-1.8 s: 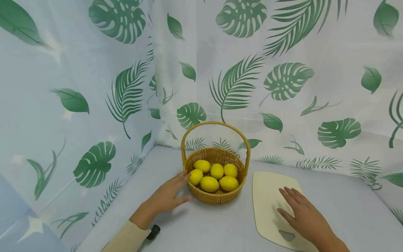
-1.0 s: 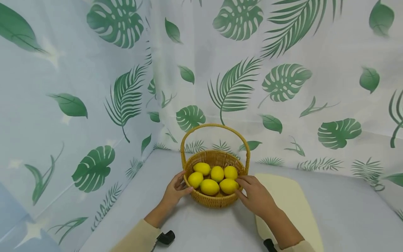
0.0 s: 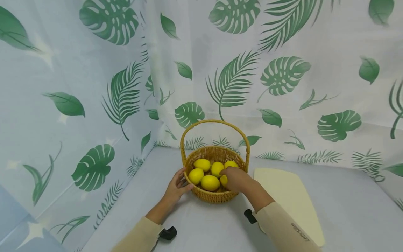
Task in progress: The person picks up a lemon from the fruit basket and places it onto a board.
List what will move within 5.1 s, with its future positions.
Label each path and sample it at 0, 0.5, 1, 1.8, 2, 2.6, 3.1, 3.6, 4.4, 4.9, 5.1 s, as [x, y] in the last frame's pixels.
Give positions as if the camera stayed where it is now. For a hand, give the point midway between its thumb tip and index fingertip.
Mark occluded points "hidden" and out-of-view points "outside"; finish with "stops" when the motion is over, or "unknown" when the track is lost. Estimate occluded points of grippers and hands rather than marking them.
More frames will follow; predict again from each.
yellow lemon: [225, 181] [223, 181] [223, 178] [230, 175] [233, 176] [247, 178] [257, 181] [260, 182] [263, 179] stops
right hand: [230, 180] [231, 179] [231, 175] [236, 174] [239, 175] [253, 178] [262, 180] [267, 181] [270, 178] stops

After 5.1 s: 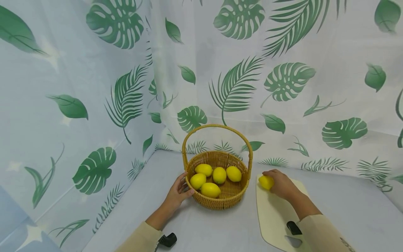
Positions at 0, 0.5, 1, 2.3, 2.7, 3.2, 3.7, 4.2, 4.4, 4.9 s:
right hand: [273, 181] [274, 182] [274, 182] [258, 182] [243, 183] [228, 185] [217, 186] stops

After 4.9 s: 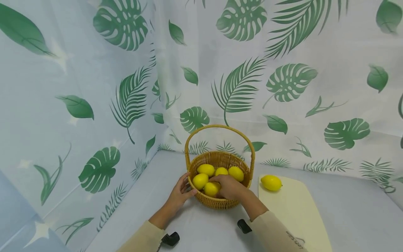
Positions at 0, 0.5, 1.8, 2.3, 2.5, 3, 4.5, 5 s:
yellow lemon: [212, 189] [212, 187] [230, 182] [240, 182] [245, 182] [257, 184] [298, 197] [299, 190]
right hand: [219, 188] [219, 187] [236, 182] [247, 181] [251, 182] [263, 184] [305, 198] [307, 189]

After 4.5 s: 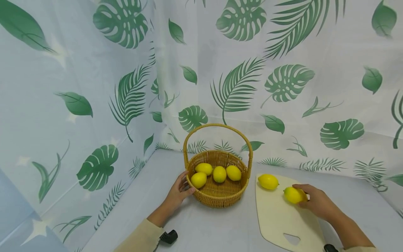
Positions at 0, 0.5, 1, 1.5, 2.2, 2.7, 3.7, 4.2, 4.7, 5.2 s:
yellow lemon: [294, 195] [295, 189] [294, 186] [294, 186] [296, 190] [295, 187] stops
right hand: [301, 196] [303, 188] [301, 187] [302, 186] [303, 187] [302, 187] [298, 187] [281, 181] [260, 181] [243, 182]

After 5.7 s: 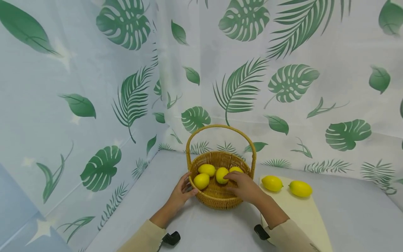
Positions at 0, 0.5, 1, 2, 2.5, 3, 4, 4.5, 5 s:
yellow lemon: [201, 181] [201, 181] [201, 181] [204, 186] [211, 183] [220, 183] [241, 186] [254, 187] [261, 187]
right hand: [231, 183] [217, 180] [206, 180] [210, 183] [216, 182] [225, 183] [246, 187] [259, 187] [266, 187]

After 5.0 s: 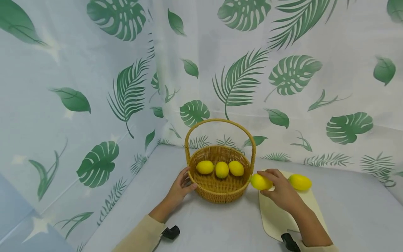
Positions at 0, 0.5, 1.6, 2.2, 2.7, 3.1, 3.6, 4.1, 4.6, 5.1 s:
yellow lemon: [261, 181] [269, 185] [271, 192] [270, 194] [270, 193] [274, 194] stops
right hand: [265, 181] [273, 184] [277, 193] [276, 194] [274, 193] [271, 189] [251, 179] [235, 177] [232, 171] [232, 170]

